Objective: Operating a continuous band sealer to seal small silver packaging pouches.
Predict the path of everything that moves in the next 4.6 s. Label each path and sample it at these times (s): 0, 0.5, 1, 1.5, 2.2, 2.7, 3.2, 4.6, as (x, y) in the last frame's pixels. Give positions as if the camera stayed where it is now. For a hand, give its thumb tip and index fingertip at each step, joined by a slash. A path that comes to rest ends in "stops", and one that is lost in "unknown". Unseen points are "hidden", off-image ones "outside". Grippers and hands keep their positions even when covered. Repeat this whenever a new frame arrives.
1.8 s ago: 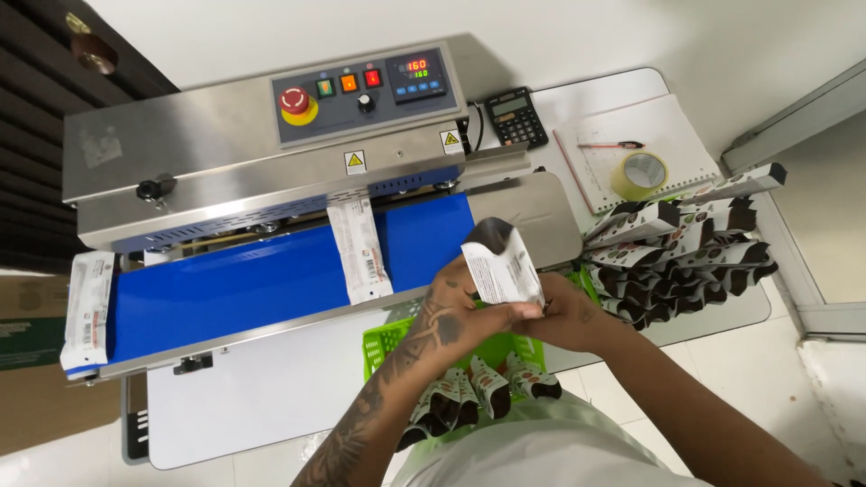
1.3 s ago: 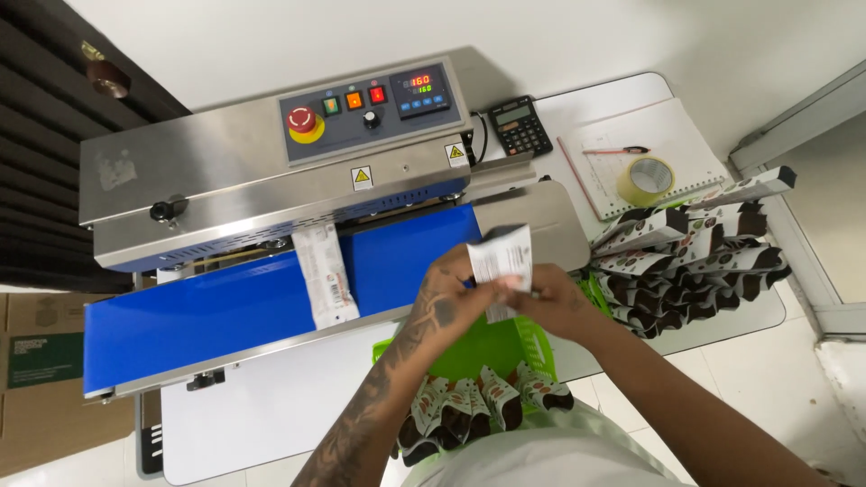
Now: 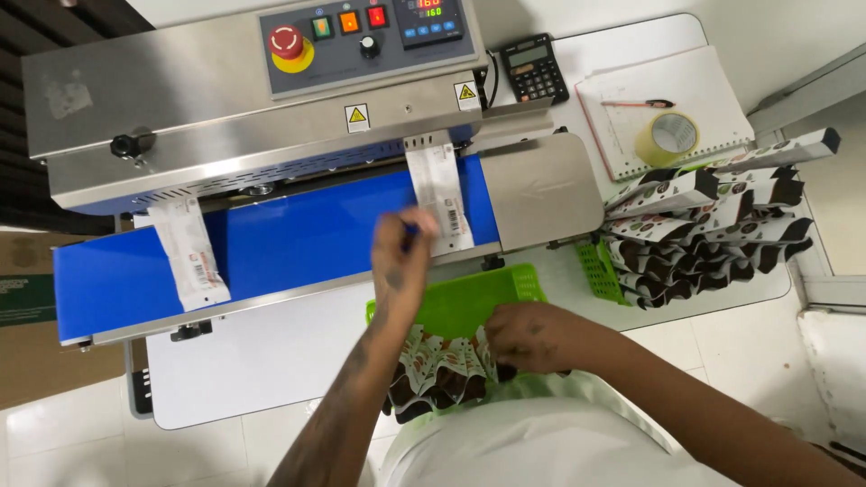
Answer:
white printed pouch: hidden (515, 349) (532, 328) (550, 265) (557, 234) (528, 188) (507, 170) (350, 192)
left hand: (439, 226)/(438, 228) (516, 337)/(499, 305) (503, 294)/(499, 283) (516, 273)/(508, 241) (527, 265)/(515, 238) (514, 182)/(507, 188) (467, 140)/(464, 147) (545, 300)/(517, 233)
right hand: (490, 355)/(493, 346) (519, 318)/(515, 311) (511, 350)/(499, 297) (503, 296)/(490, 271) (496, 290)/(490, 266) (517, 168)/(513, 174) (505, 129)/(508, 136) (520, 327)/(496, 271)

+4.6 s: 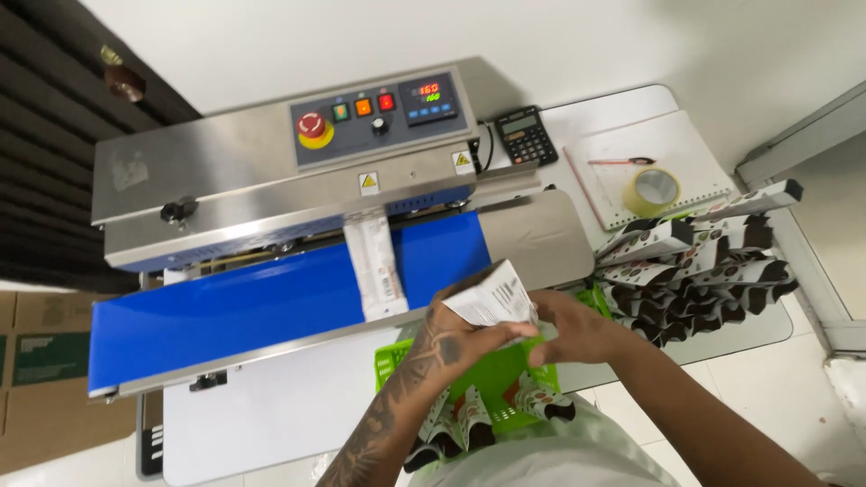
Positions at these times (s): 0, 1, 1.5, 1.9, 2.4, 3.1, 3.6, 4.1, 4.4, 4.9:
white printed pouch: (494, 299) (533, 202) (510, 217) (479, 231) (373, 244) stops
white printed pouch: (474, 419) (474, 419) (474, 419) (474, 419) (467, 416) (499, 284) (516, 260) (504, 236) (502, 229) (469, 237)
left hand: (537, 339)/(510, 279) (516, 227)/(504, 221) (486, 193)/(485, 204) (448, 203)/(456, 217) (407, 268)/(410, 269) (546, 322)/(517, 274) (544, 278)/(531, 256) (497, 206)/(488, 215) (481, 198)/(478, 203) (442, 206)/(441, 209)
right hand: (517, 367)/(494, 315) (507, 257)/(520, 279) (501, 189)/(505, 194) (496, 195)/(500, 195) (466, 420)/(463, 412) (512, 383)/(504, 314) (513, 289)/(502, 296) (507, 200)/(508, 202) (503, 191)/(506, 194) (500, 197)/(501, 194)

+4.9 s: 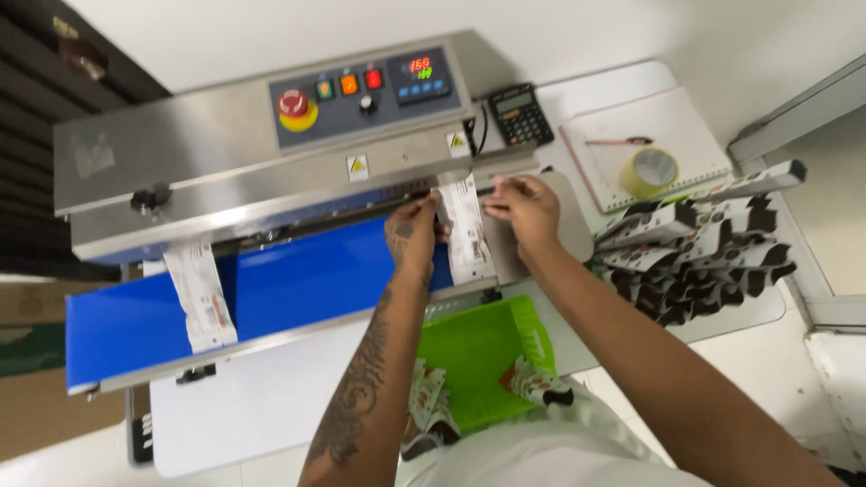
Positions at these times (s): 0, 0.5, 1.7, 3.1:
white printed pouch: (465, 227) (418, 240) stops
white printed pouch: (537, 384) (521, 383) (518, 257) (484, 220)
left hand: (438, 196)/(436, 199) (447, 285)/(453, 282) (553, 274)/(533, 242) (457, 192)/(457, 200)
right hand: (498, 186)/(498, 182) (536, 394)/(531, 395) (515, 280)/(539, 305) (496, 179)/(496, 181)

